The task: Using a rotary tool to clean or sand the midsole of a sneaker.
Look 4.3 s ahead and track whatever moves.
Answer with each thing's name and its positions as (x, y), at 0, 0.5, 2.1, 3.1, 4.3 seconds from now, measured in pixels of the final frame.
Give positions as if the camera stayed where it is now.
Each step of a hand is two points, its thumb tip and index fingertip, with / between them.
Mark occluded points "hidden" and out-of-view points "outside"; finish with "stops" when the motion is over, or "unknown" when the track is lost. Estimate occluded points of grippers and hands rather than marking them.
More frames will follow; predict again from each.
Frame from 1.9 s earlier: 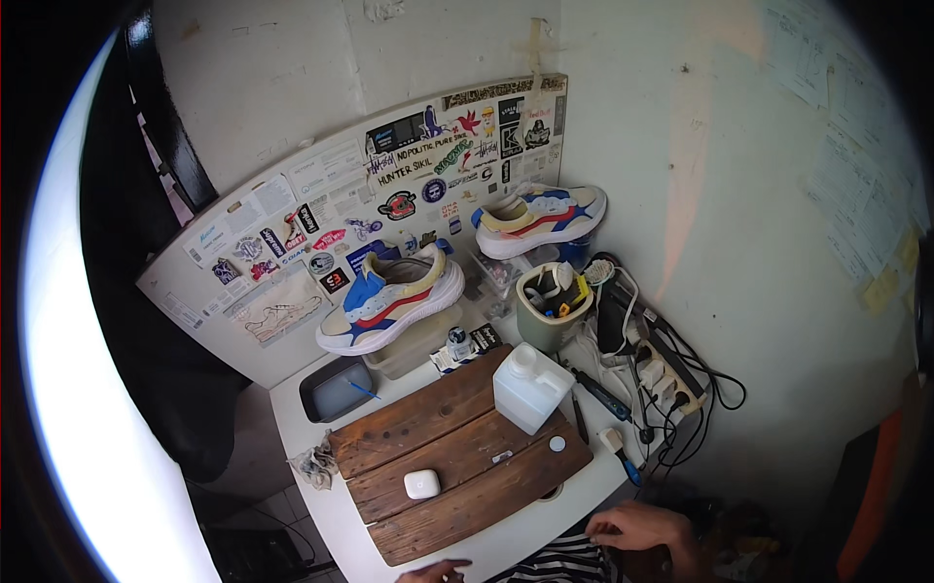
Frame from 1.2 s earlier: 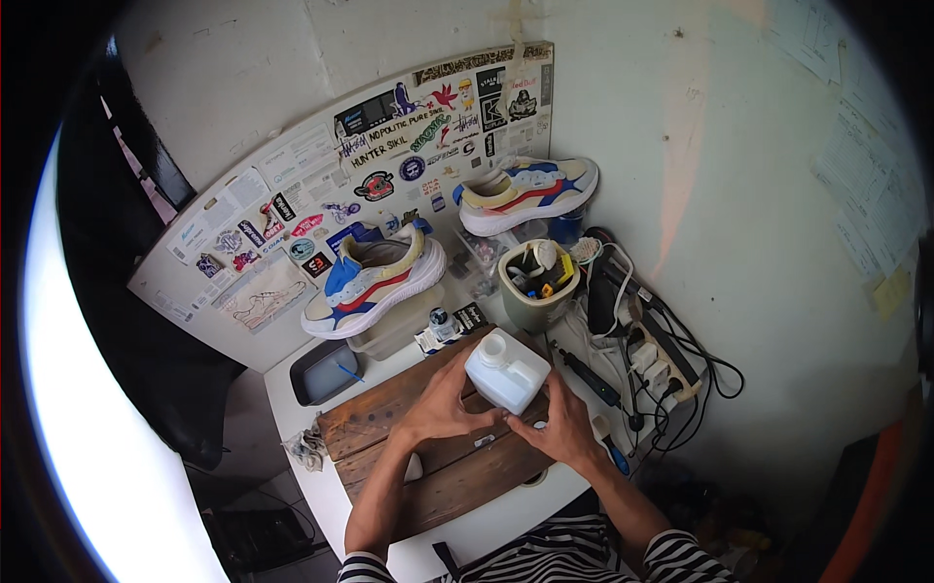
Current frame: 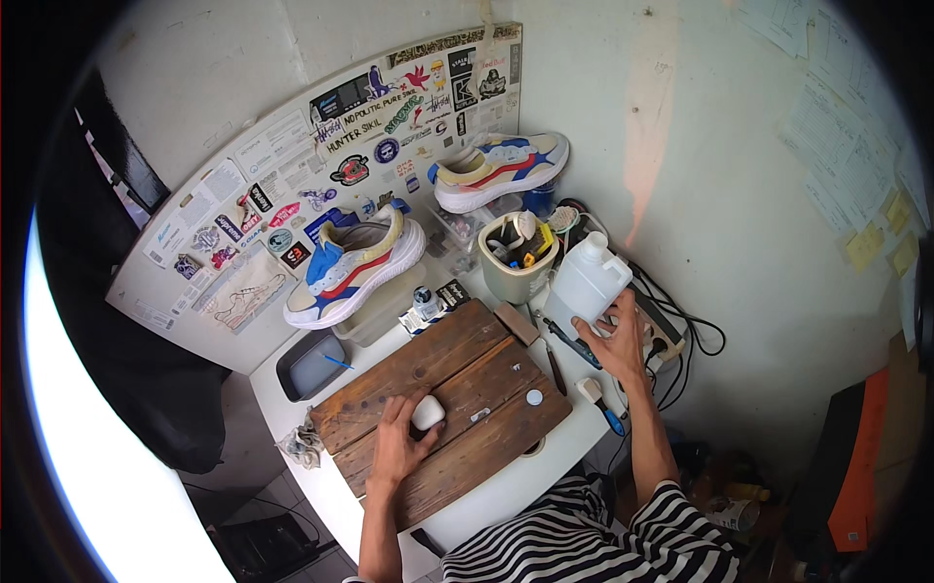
white plastic jug: (587, 287) (576, 279) (561, 289) stops
small white earbud case: (428, 414) (428, 414) (493, 354) stops
cream, blue and red sneaker: (356, 270) (356, 270) (340, 276) (376, 422) (418, 454)
left hand: (437, 428)/(426, 392) (439, 430)/(422, 396) (328, 240)/(331, 227) (350, 418)/(350, 396) (428, 423)/(414, 387)
right hand: (578, 321)/(607, 292) (571, 311)/(597, 281) (555, 325)/(595, 281) (432, 428)/(422, 409) (501, 253)/(502, 251)

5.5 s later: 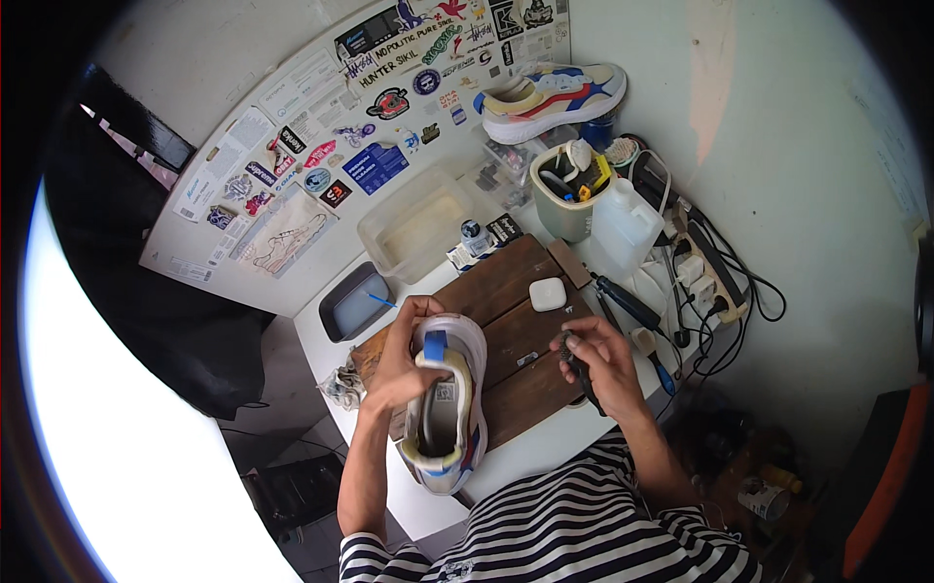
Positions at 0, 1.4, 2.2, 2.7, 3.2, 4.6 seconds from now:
cream, blue and red sneaker: (444, 405) (448, 390) (490, 432) (486, 427) (460, 411) (511, 392)
black-handled small brush: (581, 372) (568, 320) (544, 349) (553, 349) (552, 354) (599, 349)
left hand: (455, 368)/(442, 313) (420, 361)/(387, 289) (488, 377)/(509, 366) (485, 401)/(476, 395) (478, 384)/(474, 379) (539, 362)/(533, 345)
right hand: (572, 341)/(566, 329) (568, 341)/(567, 303) (536, 359)/(533, 341) (551, 357)/(549, 343) (559, 357)/(548, 343) (600, 349)/(593, 340)

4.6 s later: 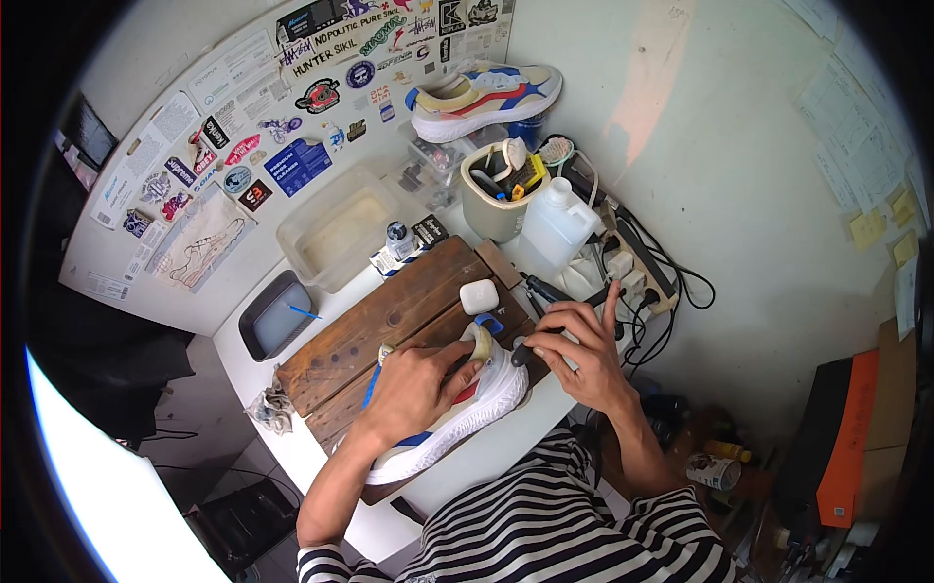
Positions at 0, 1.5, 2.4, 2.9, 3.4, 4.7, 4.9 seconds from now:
black-handled small brush: (537, 348) (516, 344) (497, 365) (530, 321) (503, 353) (498, 357) (515, 336)
right hand: (538, 348)/(530, 340) (520, 353)/(509, 345) (504, 365)/(489, 360) (533, 328)/(523, 319) (509, 352)/(498, 344) (503, 363)/(491, 356) (519, 338)/(508, 330)

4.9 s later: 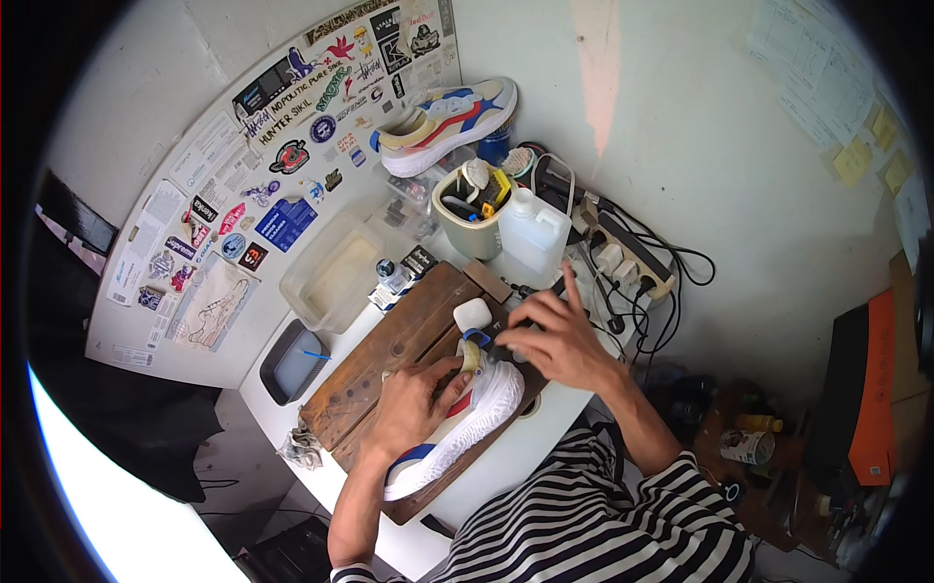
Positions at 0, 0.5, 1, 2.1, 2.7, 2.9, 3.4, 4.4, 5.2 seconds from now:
cream, blue and red sneaker: (455, 412) (456, 414) (453, 432) (449, 411) (451, 427) (449, 426) (450, 422) (445, 410) (439, 413)
black-handled small brush: (511, 347) (513, 339) (509, 375) (550, 367) (523, 390) (501, 412) (513, 404) (491, 398) (480, 432)
left hand: (468, 378)/(462, 361) (466, 383)/(461, 365) (455, 400)/(442, 403) (419, 424)/(425, 406) (433, 394)/(451, 408) (434, 388)/(447, 414) (439, 374)/(455, 394) (387, 395)/(437, 381) (378, 403)/(435, 393)
right hand: (516, 348)/(503, 342) (514, 351)/(505, 343) (510, 375)/(493, 372) (537, 375)/(530, 361) (523, 389)/(513, 378) (502, 413)/(480, 418) (509, 412)/(501, 406) (499, 407)/(475, 409) (492, 436)/(461, 440)

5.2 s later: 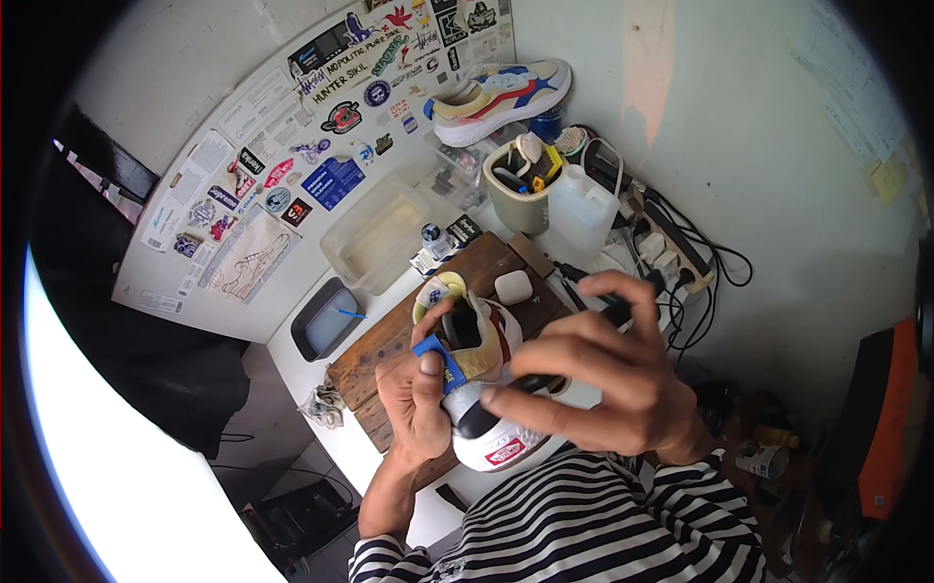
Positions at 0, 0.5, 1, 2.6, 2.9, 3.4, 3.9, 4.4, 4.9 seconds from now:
cream, blue and red sneaker: (477, 372) (469, 379) (464, 383) (439, 397) (440, 394) (441, 402) (451, 396) stops
black-handled small brush: (518, 391) (548, 326) (507, 374) (541, 351) (540, 348) (556, 329) (561, 312) (565, 305) (537, 331)
left hand: (418, 353)/(474, 353) (393, 367)/(447, 366) (382, 370)/(438, 369) (403, 470)/(388, 468) (448, 443)/(416, 440) (415, 403)/(394, 421) (430, 399)/(401, 421) (428, 396)/(398, 412) (430, 394)/(400, 406)
right hand: (529, 398)/(500, 396) (553, 344)/(535, 332) (512, 389)/(496, 374) (537, 356)/(534, 341) (540, 357)/(537, 340) (561, 338)/(551, 325) (553, 339)/(537, 329) (558, 333)/(542, 325) (545, 350)/(528, 342)

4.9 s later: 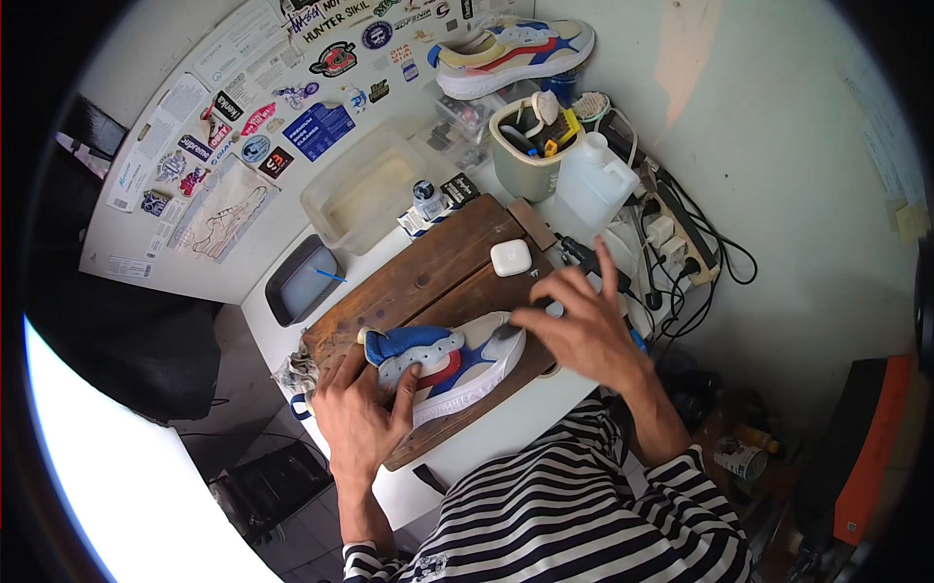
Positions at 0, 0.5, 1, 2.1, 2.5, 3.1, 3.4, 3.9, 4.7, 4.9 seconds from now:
cream, blue and red sneaker: (433, 370) (432, 370) (431, 368) (431, 366) (434, 365) (436, 366) (437, 369) (432, 367) (461, 383) (460, 377)
black-handled small brush: (534, 309) (524, 331) (521, 340) (523, 335) (552, 303) (571, 291) (571, 297) (554, 304) (581, 302) (580, 317)
left hand: (413, 372)/(380, 384) (412, 372)/(378, 381) (414, 369)/(379, 378) (414, 369)/(378, 380) (412, 372)/(377, 379) (415, 370)/(379, 379) (415, 374)/(379, 382) (413, 374)/(379, 381) (462, 425)/(446, 412) (467, 422)/(445, 405)
right hand: (540, 330)/(523, 321) (532, 339)/(515, 331) (534, 344)/(515, 334) (532, 344)/(516, 333) (540, 331)/(527, 319) (551, 320)/(538, 308) (547, 325)/(534, 313) (544, 332)/(531, 322) (581, 309)/(577, 292) (585, 327)/(584, 310)

